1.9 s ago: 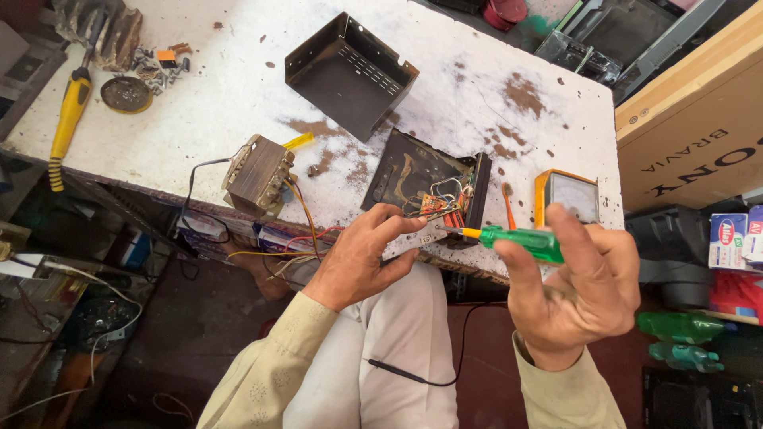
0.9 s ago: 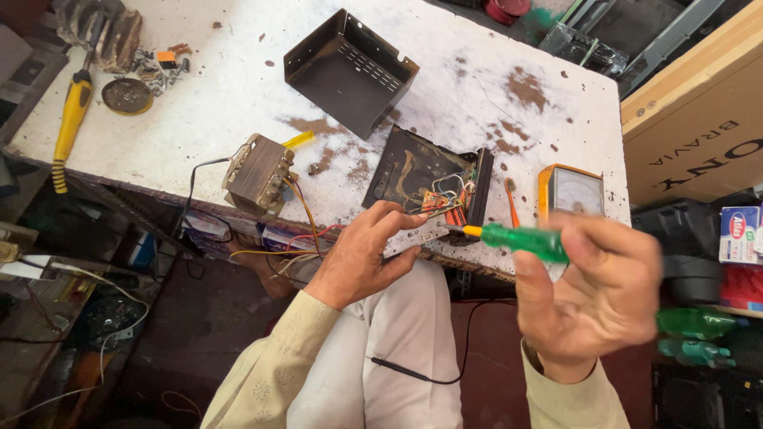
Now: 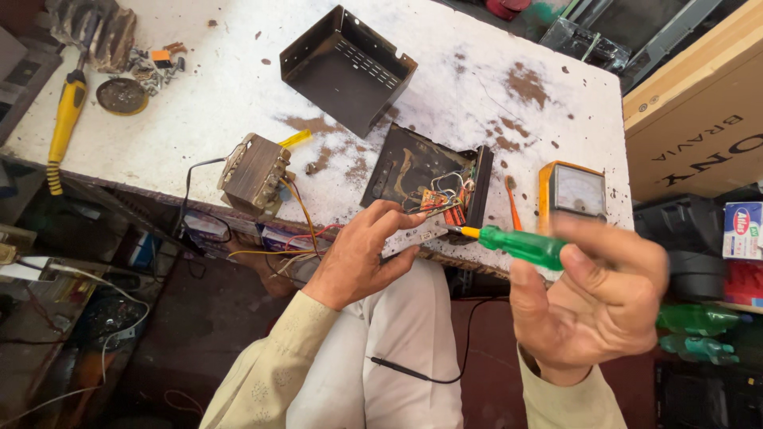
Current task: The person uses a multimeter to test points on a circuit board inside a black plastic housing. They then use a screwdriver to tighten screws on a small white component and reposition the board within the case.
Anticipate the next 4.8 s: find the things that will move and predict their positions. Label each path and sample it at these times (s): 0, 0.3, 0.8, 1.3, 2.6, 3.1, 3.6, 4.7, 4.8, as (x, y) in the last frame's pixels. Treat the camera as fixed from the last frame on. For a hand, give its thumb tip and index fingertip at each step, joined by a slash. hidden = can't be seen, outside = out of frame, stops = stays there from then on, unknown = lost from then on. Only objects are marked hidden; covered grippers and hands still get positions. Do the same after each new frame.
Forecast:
green-handled screwdriver: (498, 238) (500, 234) (499, 243) (499, 234) (500, 240) (499, 235) (524, 220) (348, 124) (397, 110)
right hand: (528, 251)/(577, 258) (531, 244)/(577, 250) (518, 251)/(575, 261) (534, 246)/(575, 252) (514, 252)/(584, 253) (521, 244)/(579, 248) (505, 216)/(587, 202) (357, 131)/(351, 125) (386, 122)/(392, 108)

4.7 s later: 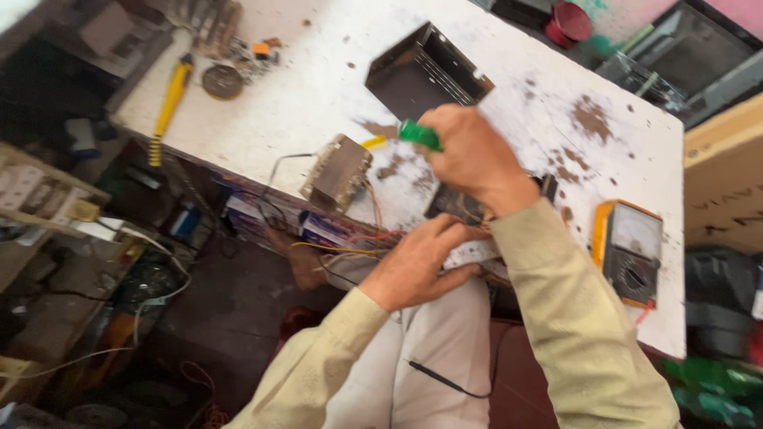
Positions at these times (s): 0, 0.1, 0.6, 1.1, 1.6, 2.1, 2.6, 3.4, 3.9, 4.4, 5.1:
green-handled screwdriver: (412, 133) (469, 128) (477, 273) (452, 273) (459, 273) (449, 272) (459, 263) (450, 269) (446, 269) (445, 264) (448, 258)
circuit board with white metal plate: (472, 251) (481, 247) (485, 241) (488, 238) (489, 235) stops
left hand: (472, 272)/(481, 235) (472, 270)/(475, 228) (461, 265)/(459, 230) (450, 259)/(458, 229) (442, 252)/(457, 227) (451, 258)/(455, 229) (444, 251)/(457, 231) (445, 257)/(455, 230) (448, 262)/(455, 231) (446, 254)/(453, 231) (447, 252)/(453, 230)
right hand: (419, 142)/(415, 135) (456, 138)/(463, 125) (462, 263)/(464, 249) (443, 270)/(450, 253) (452, 267)/(454, 247) (445, 268)/(450, 254) (452, 262)/(453, 240) (442, 269)/(452, 248) (444, 271)/(447, 254) (453, 269)/(450, 251) (448, 260)/(452, 247)

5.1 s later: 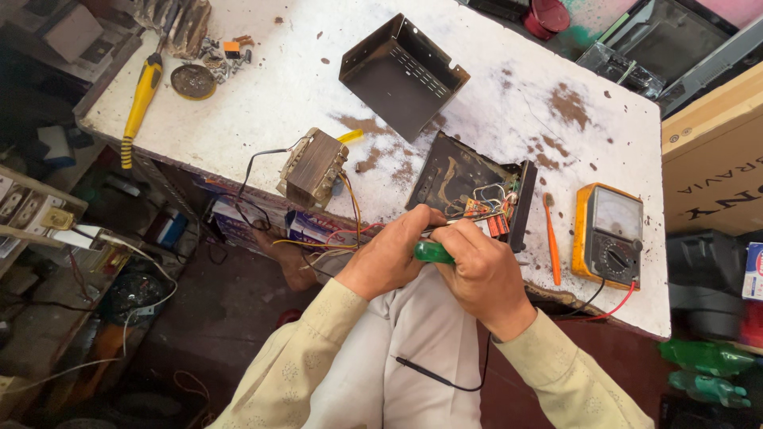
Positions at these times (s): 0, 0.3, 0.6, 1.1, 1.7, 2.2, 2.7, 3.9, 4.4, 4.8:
green-handled screwdriver: (433, 250) (522, 202) (516, 254) (515, 253) (501, 259) (483, 252) (484, 261) (480, 254) (472, 254) (482, 256)
circuit board with white metal plate: (477, 224) (460, 232) stops
left hand: (433, 245)/(438, 222) (423, 244)/(437, 222) stops
right hand: (434, 252)/(436, 238) (502, 218)/(511, 189) (515, 261)/(559, 237) (508, 262)/(568, 241) (488, 268)/(553, 245) (501, 271)/(536, 224) (498, 269)/(544, 256) (492, 268)/(548, 265) (480, 273)/(537, 270) (493, 271)/(551, 265)

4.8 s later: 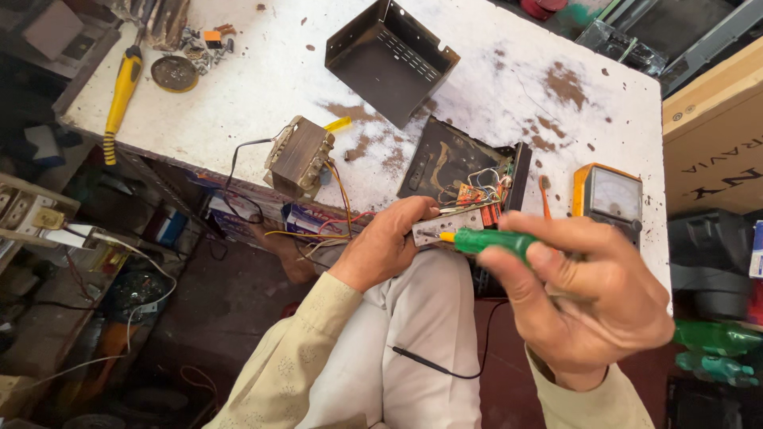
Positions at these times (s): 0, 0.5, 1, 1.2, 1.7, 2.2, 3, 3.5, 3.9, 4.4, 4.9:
green-handled screwdriver: (472, 241) (485, 233) (499, 242) (504, 237) (500, 238) (525, 249) (569, 271) (626, 239) (549, 229) (568, 216) (568, 216)
circuit board with white metal plate: (453, 223) (450, 221) (448, 222) (447, 222) (438, 224) (441, 221) (437, 218) (428, 202) (413, 169) (410, 154) (422, 157)
left hand: (416, 234)/(432, 209) (410, 232)/(429, 209) (406, 235)/(427, 208) (410, 234)/(427, 207) (406, 236)/(426, 207) (410, 236)/(424, 205) (408, 230)/(415, 204) (406, 217)/(411, 196) (397, 179)/(388, 161) (392, 160)/(389, 163) (409, 162)/(402, 160)
right hand: (484, 255)/(542, 248) (490, 251)/(541, 240) (461, 256)/(518, 246) (464, 246)/(527, 243) (461, 256)/(502, 245) (446, 271)/(506, 256) (438, 261)/(500, 249) (588, 242)/(630, 267) (511, 238)/(532, 241) (470, 204)/(509, 180) (474, 207)/(501, 182)

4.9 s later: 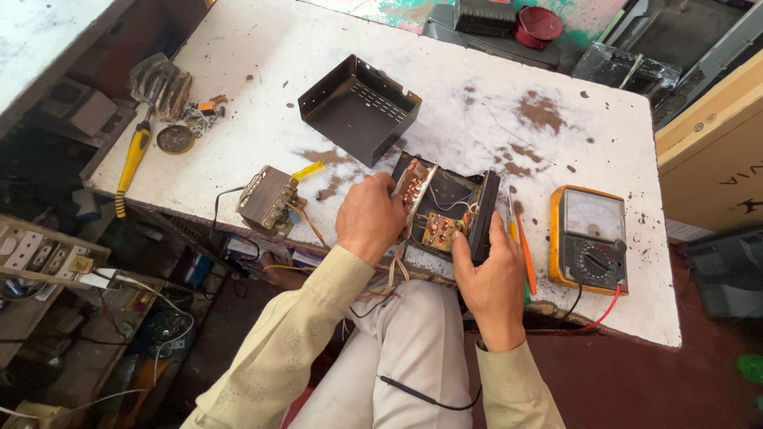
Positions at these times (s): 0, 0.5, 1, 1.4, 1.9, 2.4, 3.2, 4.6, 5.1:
circuit board with white metal plate: (410, 191) (403, 186) (400, 178) (401, 180) (399, 181) (397, 180) (404, 183) (374, 181) hidden
black housing base with front panel: (445, 210) (445, 209) (443, 212) (443, 213) (440, 203) (443, 204) (445, 212) (416, 216) (404, 245)
left hand: (397, 196)/(392, 194) (386, 204)/(397, 190) (396, 191)/(386, 197) (392, 194)/(384, 195) (391, 193)/(380, 197) (391, 196)/(380, 200) (405, 203)/(383, 187) (391, 196)/(374, 159) (355, 232)/(369, 194)
right hand: (459, 235)/(486, 209) (458, 235)/(492, 214) (465, 235)/(475, 224) (458, 240)/(476, 220) (426, 226)/(422, 214) (408, 223)/(416, 222) (459, 228)/(473, 225) (438, 279)/(450, 218) (460, 289)/(428, 262)

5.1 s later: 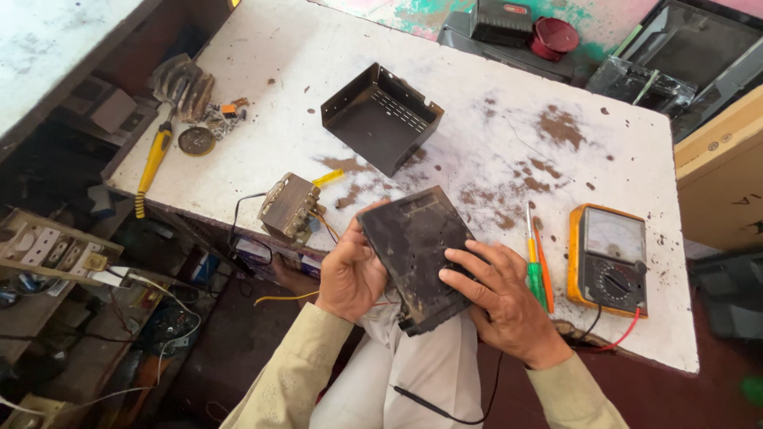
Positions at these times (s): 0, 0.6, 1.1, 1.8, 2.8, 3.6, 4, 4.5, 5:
black housing base with front panel: (420, 256) (430, 260) (424, 259) (460, 258) (435, 262) (442, 262) (438, 271) stops
left hand: (370, 241)/(385, 202) (388, 243)/(383, 227) (364, 240)/(388, 219) (386, 238)/(399, 225) (384, 239)/(396, 229) (403, 239)/(400, 245) (399, 244)/(416, 220) (399, 242)/(415, 227) (400, 242)/(421, 221)
right hand: (471, 302)/(442, 273) (411, 345)/(446, 246) (408, 332)/(426, 245) (442, 321)/(479, 244) (419, 332)/(440, 256) (448, 336)/(445, 261) (453, 344)/(440, 272) stops

